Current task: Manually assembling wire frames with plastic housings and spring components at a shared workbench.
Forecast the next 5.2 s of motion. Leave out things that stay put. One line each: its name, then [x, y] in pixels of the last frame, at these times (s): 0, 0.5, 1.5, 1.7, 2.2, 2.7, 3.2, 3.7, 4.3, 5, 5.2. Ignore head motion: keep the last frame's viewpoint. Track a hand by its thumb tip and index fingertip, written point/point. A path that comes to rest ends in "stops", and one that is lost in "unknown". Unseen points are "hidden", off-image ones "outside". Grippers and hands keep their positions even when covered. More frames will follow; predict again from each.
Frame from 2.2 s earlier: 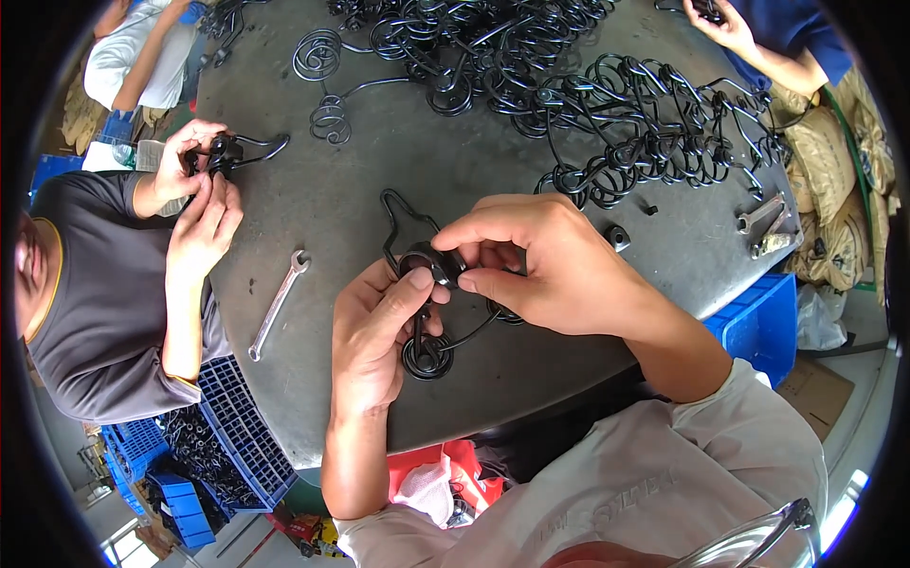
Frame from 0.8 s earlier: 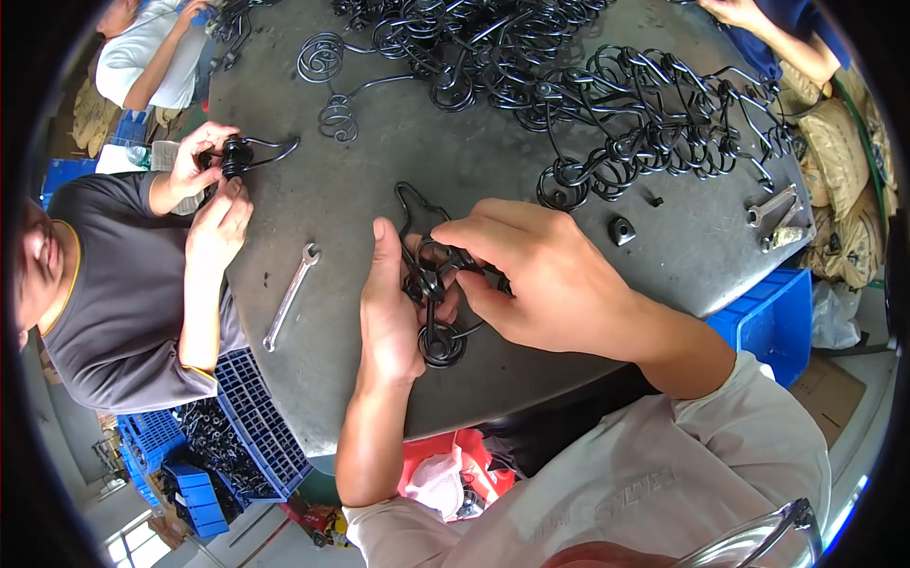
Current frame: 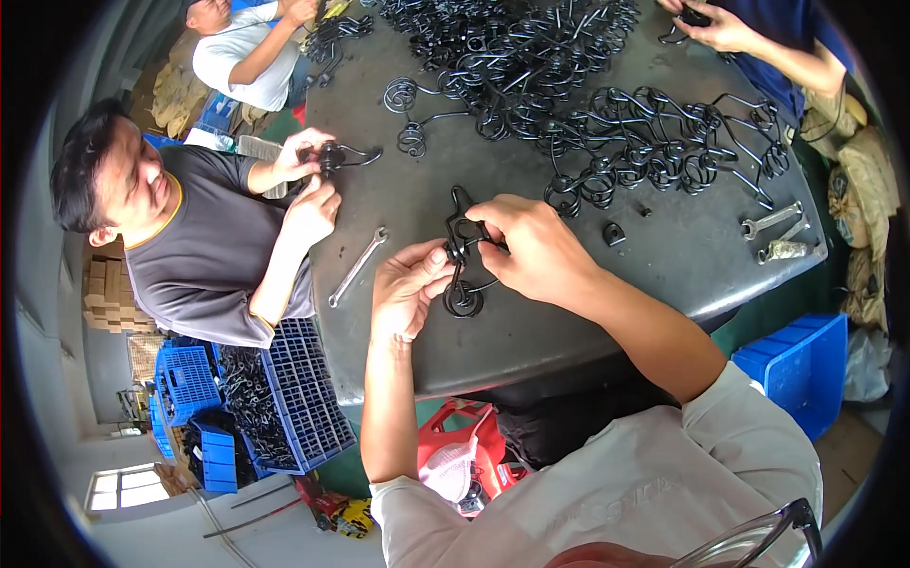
black wire spring frame with bolt: [466, 253] [472, 243] [472, 241] [473, 239] [474, 234] [481, 235] [478, 238] [480, 237] [481, 226] [473, 229] [468, 230]
left hand: [435, 251]/[444, 241] [445, 244]/[446, 238] [466, 257]/[453, 237] [470, 259]/[456, 239] [470, 254]/[459, 238] [479, 254]/[464, 230] [455, 245]/[457, 229] [467, 254]/[457, 238] [473, 245]/[456, 230] [455, 251]/[447, 221] [455, 251]/[445, 219]
right hand: [490, 242]/[475, 216] [498, 239]/[488, 215] [498, 240]/[487, 211] [499, 240]/[487, 210] [499, 239]/[489, 210] [505, 238]/[492, 208] [507, 236]/[493, 205] [502, 239]/[491, 205] [494, 233]/[477, 192] [480, 235]/[466, 196] [479, 231]/[466, 192]

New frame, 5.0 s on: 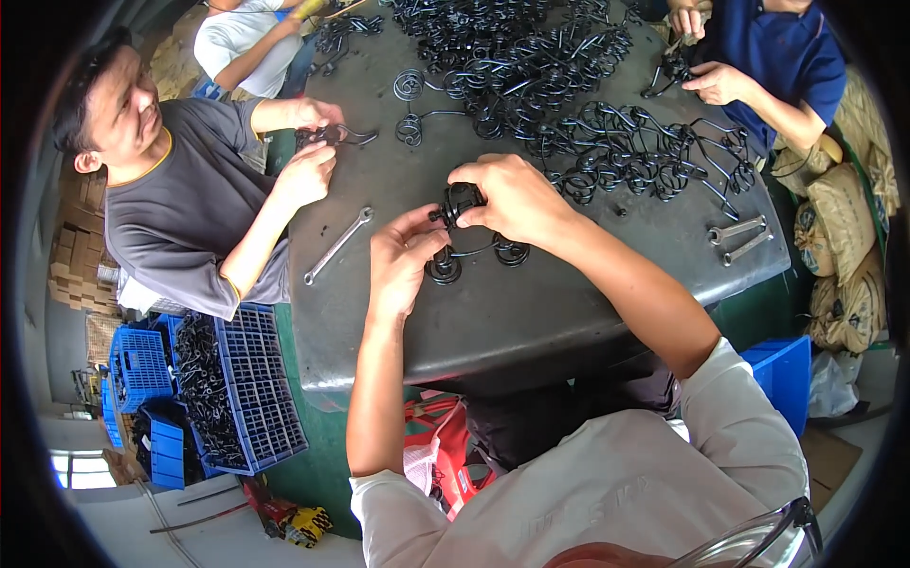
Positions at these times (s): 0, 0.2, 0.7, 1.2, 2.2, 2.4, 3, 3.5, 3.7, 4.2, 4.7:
left hand: [442, 234]/[436, 207] [442, 234]/[434, 205] [436, 212]/[434, 201] [441, 209]/[440, 199] [451, 219]/[445, 195] [447, 215]/[444, 196] [445, 215]/[444, 203] [441, 219]/[439, 206] [441, 217]/[437, 202] [440, 216]/[434, 207] [460, 229]/[442, 207]
right hand: [467, 222]/[459, 184] [467, 218]/[460, 179] [467, 214]/[460, 173] [468, 215]/[459, 172] [474, 215]/[467, 174] [472, 214]/[462, 171] [488, 210]/[476, 175] [526, 226]/[523, 211] [521, 235]/[508, 214] [509, 238]/[512, 219] [499, 250]/[506, 226]

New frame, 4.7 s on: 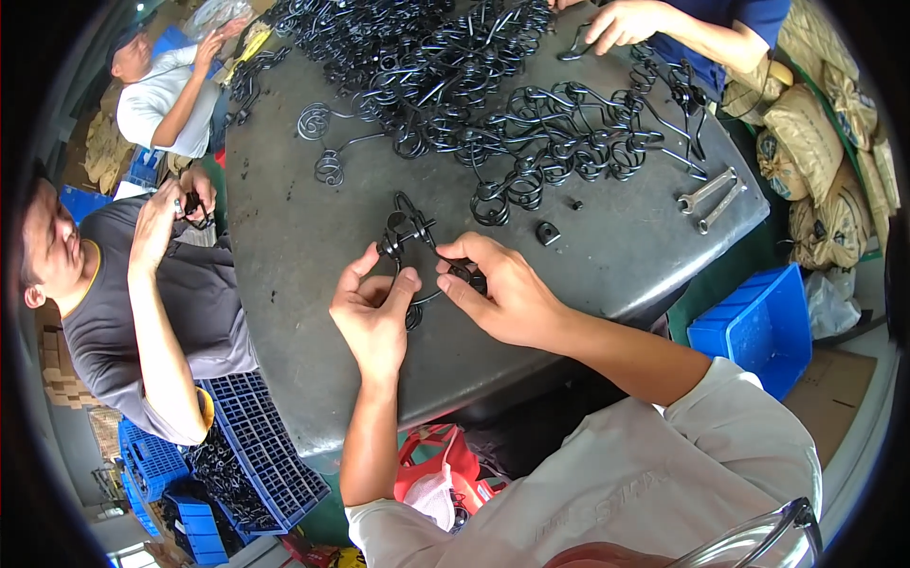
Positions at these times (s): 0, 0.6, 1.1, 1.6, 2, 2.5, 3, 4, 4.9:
black wire spring frame with bolt: [415, 250] [416, 259] [445, 273] stops
black clamp cap: [547, 233] [546, 242] [516, 255] [475, 245] [459, 252] stops
small black nut: [577, 204] [577, 204] [577, 204] [577, 204] [577, 204] [577, 204] [577, 204] [477, 248] [474, 246]
left hand: [402, 269]/[378, 248] [399, 277]/[379, 251] [424, 288]/[405, 260] [426, 287]/[408, 260] stops
right hand: [447, 285]/[449, 255] [543, 254]/[548, 226] [525, 263]/[519, 239] [484, 255]/[475, 229] [471, 264]/[459, 235] [477, 258]/[470, 242] [515, 253]/[508, 237] [488, 256]/[477, 237] [481, 251]/[474, 240]

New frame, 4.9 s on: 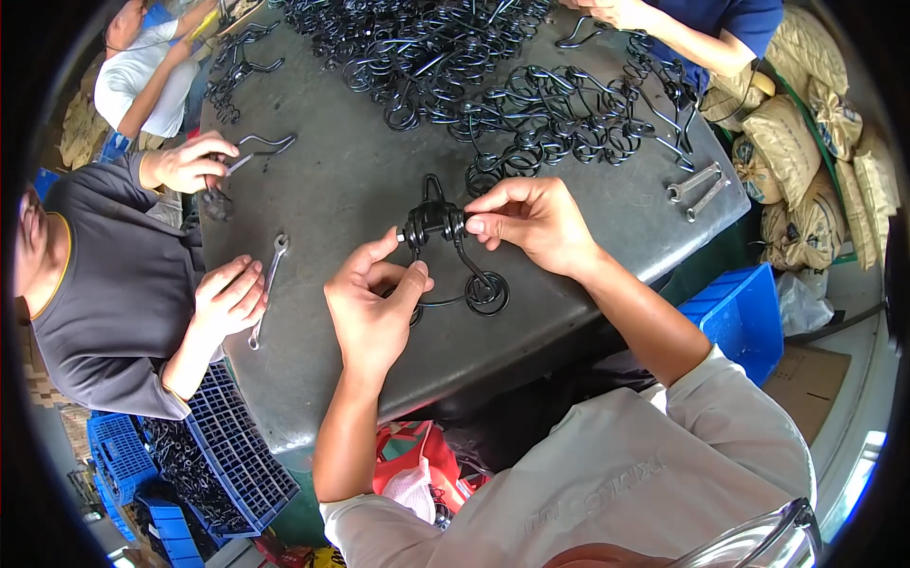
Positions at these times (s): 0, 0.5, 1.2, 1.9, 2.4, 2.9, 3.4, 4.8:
black wire spring frame with bolt: [439, 244] [439, 245] [437, 244] [441, 246] [441, 247] [444, 249] [444, 247] [301, 224]
black clamp cap: [455, 223] [456, 223] [455, 220] [461, 223] [458, 225] [461, 228] [462, 226] [327, 224]
left hand: [419, 265]/[401, 238] [420, 264]/[402, 235] [418, 263]/[400, 233] [427, 264]/[409, 236] [424, 264]/[406, 234] [424, 268]/[408, 235] [418, 266]/[402, 229] [255, 248]/[271, 265]
right hand: [474, 227]/[468, 216] [476, 224]/[474, 220] [468, 207]/[485, 231] [481, 206]/[495, 231] [476, 223]/[483, 229] [473, 209]/[485, 226] [477, 208]/[479, 239] [474, 247]/[482, 251]

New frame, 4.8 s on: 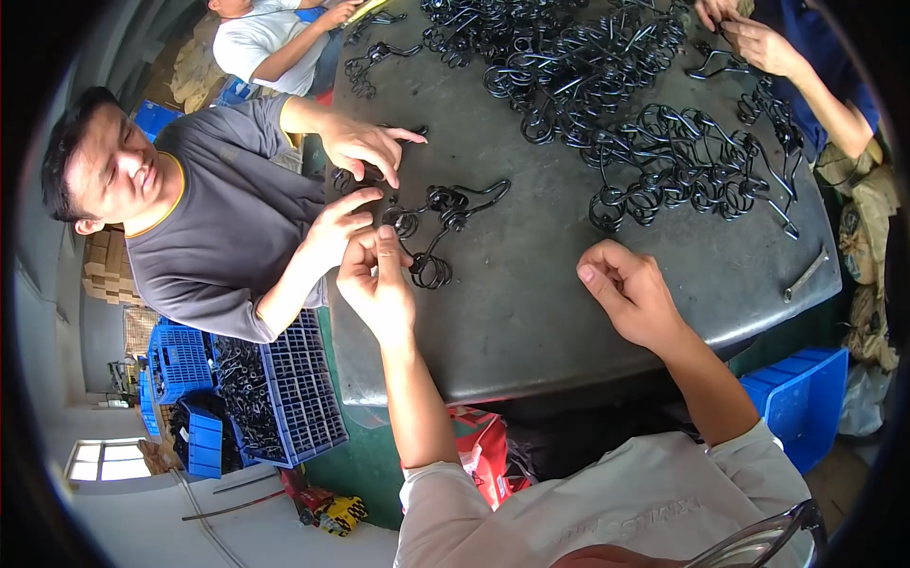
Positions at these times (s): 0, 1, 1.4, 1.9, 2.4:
left hand: [383, 226]/[395, 243] [324, 270]/[368, 269] [328, 291]/[372, 285] [342, 300]/[385, 290] [432, 243]/[406, 197]

